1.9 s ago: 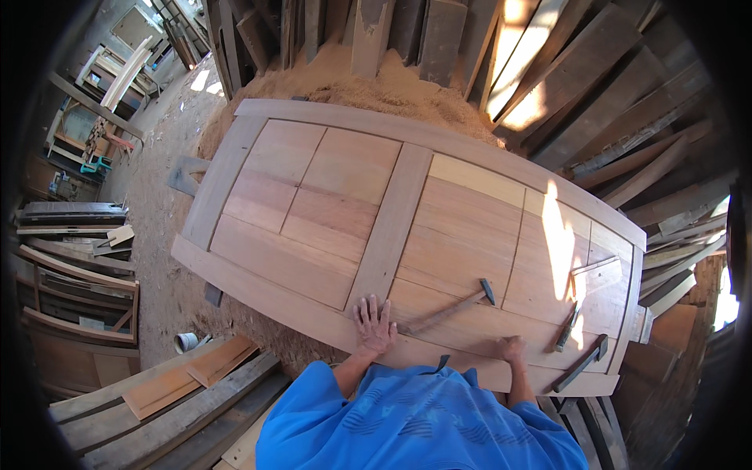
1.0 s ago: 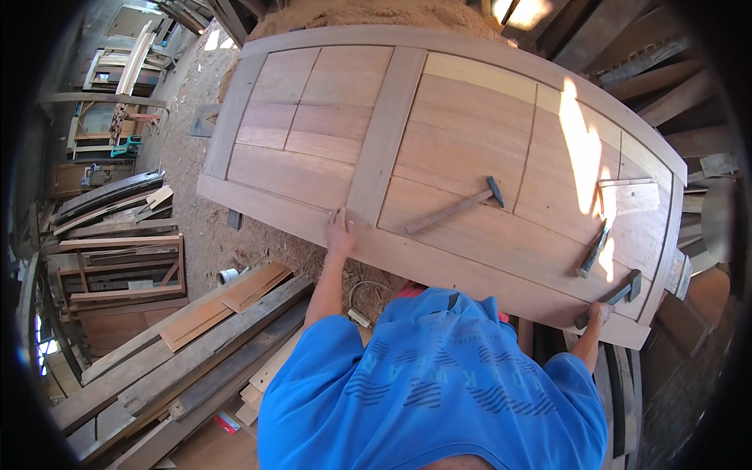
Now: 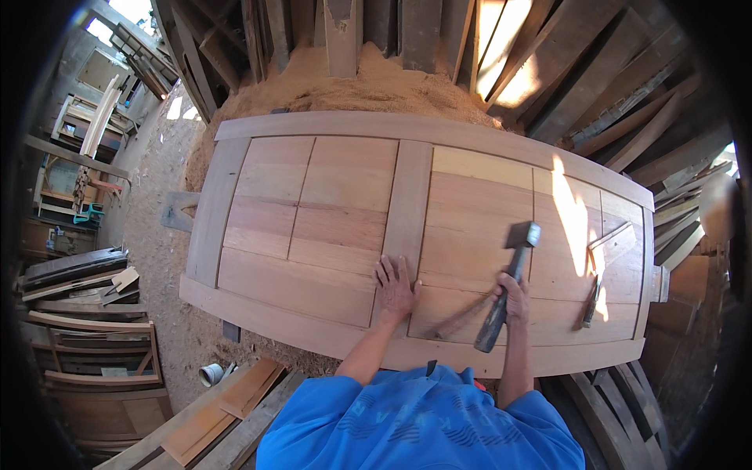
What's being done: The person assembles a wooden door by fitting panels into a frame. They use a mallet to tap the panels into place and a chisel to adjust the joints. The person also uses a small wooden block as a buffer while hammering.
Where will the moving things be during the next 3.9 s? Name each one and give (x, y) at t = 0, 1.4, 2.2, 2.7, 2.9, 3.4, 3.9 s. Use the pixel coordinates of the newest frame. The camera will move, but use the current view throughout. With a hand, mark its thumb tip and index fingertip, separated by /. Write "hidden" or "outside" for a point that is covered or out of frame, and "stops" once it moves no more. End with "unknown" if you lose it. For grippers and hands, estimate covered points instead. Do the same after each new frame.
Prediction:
large dark square-headed mallet: (511, 276) (404, 181) (474, 104) (461, 105) (457, 101) (465, 111) (430, 211)
left hand: (418, 282)/(401, 257) (427, 272)/(417, 249) (459, 199)/(445, 175) unknown
right hand: (504, 277)/(504, 270) (403, 204)/(409, 194) (463, 109)/(460, 107) (452, 110)/(446, 107) (448, 107)/(443, 104) (454, 118)/(450, 113) (423, 197)/(419, 197)

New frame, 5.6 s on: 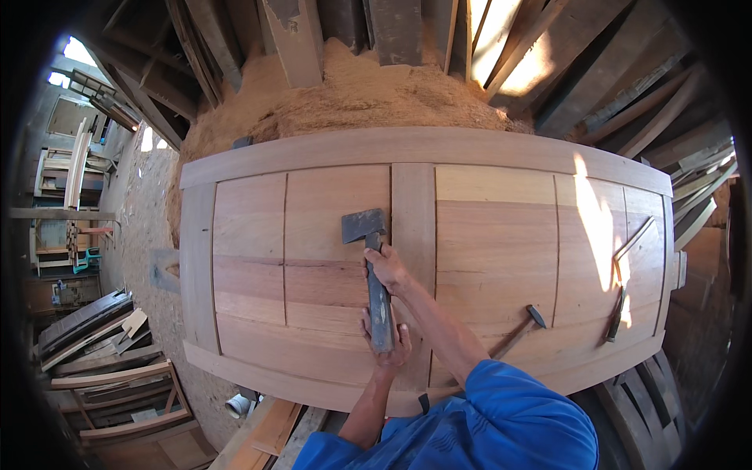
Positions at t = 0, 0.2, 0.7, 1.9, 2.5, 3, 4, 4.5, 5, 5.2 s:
large dark square-headed mallet: (375, 270) (382, 298) (528, 315) (556, 348) stops
dark-handled metal chisel: (617, 314) (617, 314) (617, 314) (617, 314) (610, 320) (509, 383) (430, 396) (425, 389) stops
left hand: (404, 326)/(387, 307) (401, 330)/(383, 311) (400, 315)/(384, 294) (457, 370)/(437, 359) (466, 378)/(449, 362) (465, 378)/(447, 366) (461, 374)/(447, 367) stops
right hand: (364, 250)/(365, 256) (367, 283)/(370, 288) (522, 296)/(528, 281) (603, 322)/(617, 310) (592, 330)/(591, 336) (530, 387)/(521, 364) (443, 393)/(439, 378) (425, 380)/(423, 368) (423, 376)/(429, 371) (422, 377)/(429, 371)

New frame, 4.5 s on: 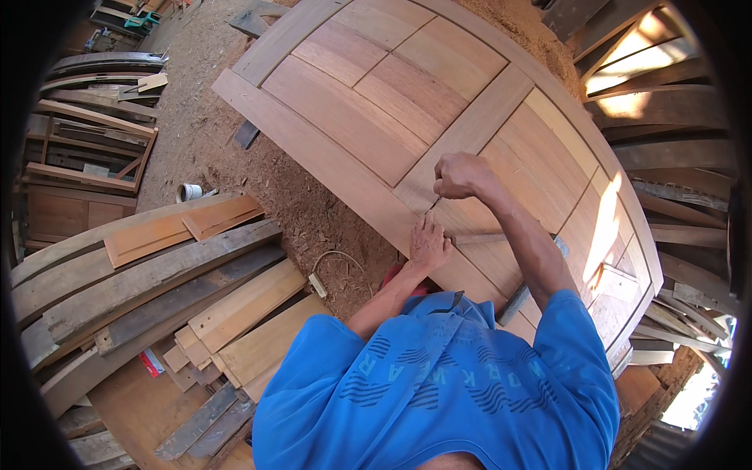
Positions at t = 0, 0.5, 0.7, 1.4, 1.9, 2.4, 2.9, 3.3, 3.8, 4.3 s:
dark-handled metal chisel: (438, 197) (440, 193) (441, 192) (437, 199) (440, 192) (441, 191) (438, 195) (439, 191) (485, 216) (484, 217)
left hand: (446, 243)/(439, 230) (445, 242)/(439, 229) (446, 241)/(439, 229) (445, 241)/(438, 230) (449, 243)/(440, 233) (448, 240)/(439, 229) (445, 241)/(438, 231) (446, 240)/(439, 230) (404, 206)/(392, 181) (402, 203)/(386, 177)
right hand: (446, 186)/(446, 183) (448, 181)/(452, 185) (447, 181)/(452, 185) (448, 191)/(449, 192) (449, 179)/(452, 181) (445, 183)/(448, 177) (442, 180)/(442, 181) (448, 171)/(450, 174) (483, 248)/(490, 240) (521, 277)/(538, 278)

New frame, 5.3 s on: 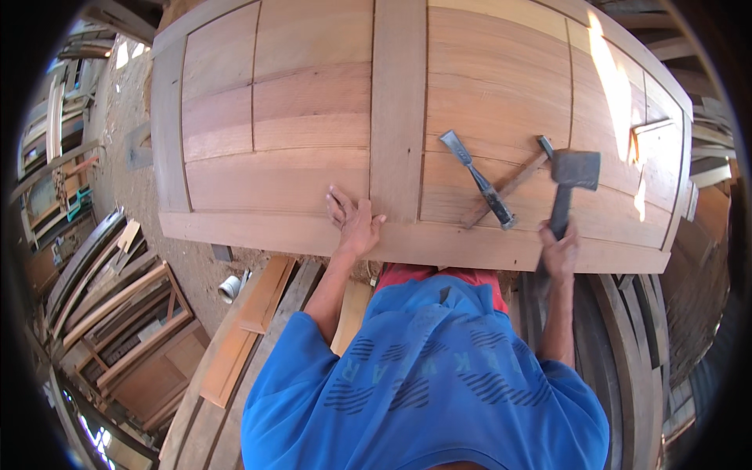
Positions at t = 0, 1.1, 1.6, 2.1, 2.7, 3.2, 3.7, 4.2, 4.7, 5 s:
large dark square-headed mallet: (560, 215) (453, 250) (452, 247) (455, 244) (451, 244) (456, 236) (466, 253) (551, 265) (549, 245) (547, 241)
left hand: (380, 217)/(365, 207) (376, 217)/(365, 207) (372, 218)/(360, 208) (369, 219)/(358, 208) (374, 217)/(361, 204) (393, 183)/(371, 155) (409, 175)/(393, 136) (393, 196)/(380, 166) (352, 197)/(326, 172) (356, 191)/(328, 169)
right hand: (542, 226)/(552, 223) (440, 269)/(456, 260) (436, 266)/(451, 257) (442, 262)/(457, 253) (443, 270)/(455, 258) (452, 255)/(463, 239) (466, 265)/(474, 251) (538, 267)/(537, 265) (544, 231)/(541, 235) (538, 230)/(536, 233)

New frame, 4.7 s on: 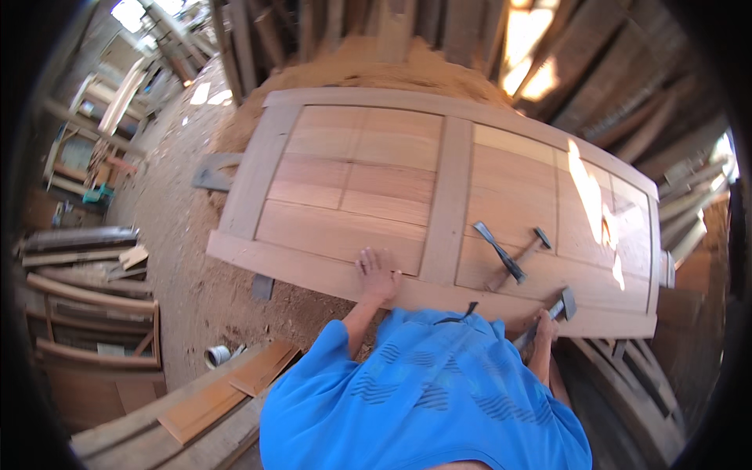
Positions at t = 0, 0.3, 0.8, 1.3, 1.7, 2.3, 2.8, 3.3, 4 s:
large dark square-headed mallet: (549, 316) (547, 317) (548, 316) (545, 319) (547, 320) (544, 319) (543, 318) (541, 315) (533, 311)
left hand: (398, 273)/(382, 250) (402, 270)/(385, 247) (403, 270)/(387, 248) (401, 271)/(384, 249) (401, 272)/(385, 251) (402, 271)/(383, 248) (408, 270)/(387, 242) (413, 273)/(395, 247) (408, 277)/(408, 250)
right hand: (543, 311)/(541, 316) (538, 314)/(536, 318) (538, 319)/(536, 322) (537, 317)/(534, 321) (537, 316)/(534, 320) (536, 313)/(534, 318) (535, 311)/(535, 317) (531, 316)/(535, 317) (513, 273)/(529, 260)

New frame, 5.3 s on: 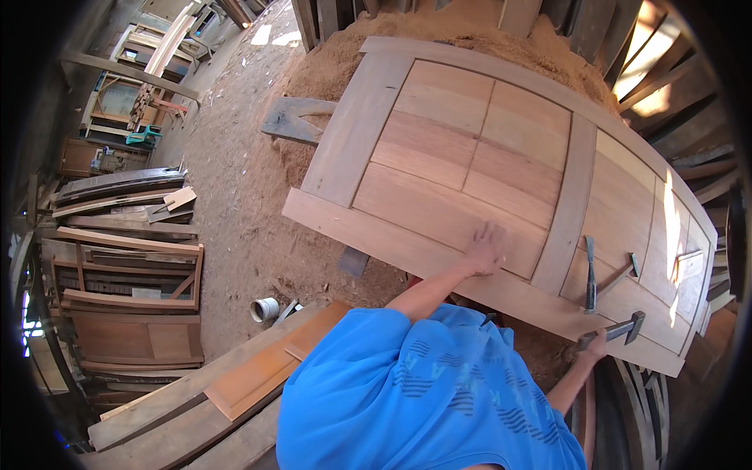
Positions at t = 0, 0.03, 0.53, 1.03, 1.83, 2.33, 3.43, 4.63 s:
large dark square-headed mallet: (615, 331) (611, 333) (456, 237) (362, 216) (364, 219) (392, 196) (404, 131) (438, 191)
left hand: (502, 256)/(501, 227) (499, 251)/(496, 222) (320, 186)/(303, 174) (327, 184)/(325, 187) (327, 184)/(324, 188) (336, 162)/(331, 158) (336, 160)/(331, 156) (343, 160)/(329, 145)
right hand: (597, 328)/(596, 332) (592, 328)/(591, 331) (467, 215)/(465, 220) (365, 201)/(367, 211) (365, 206)/(369, 213) (396, 183)/(399, 189) (403, 123)/(407, 125) (434, 190)/(444, 189)

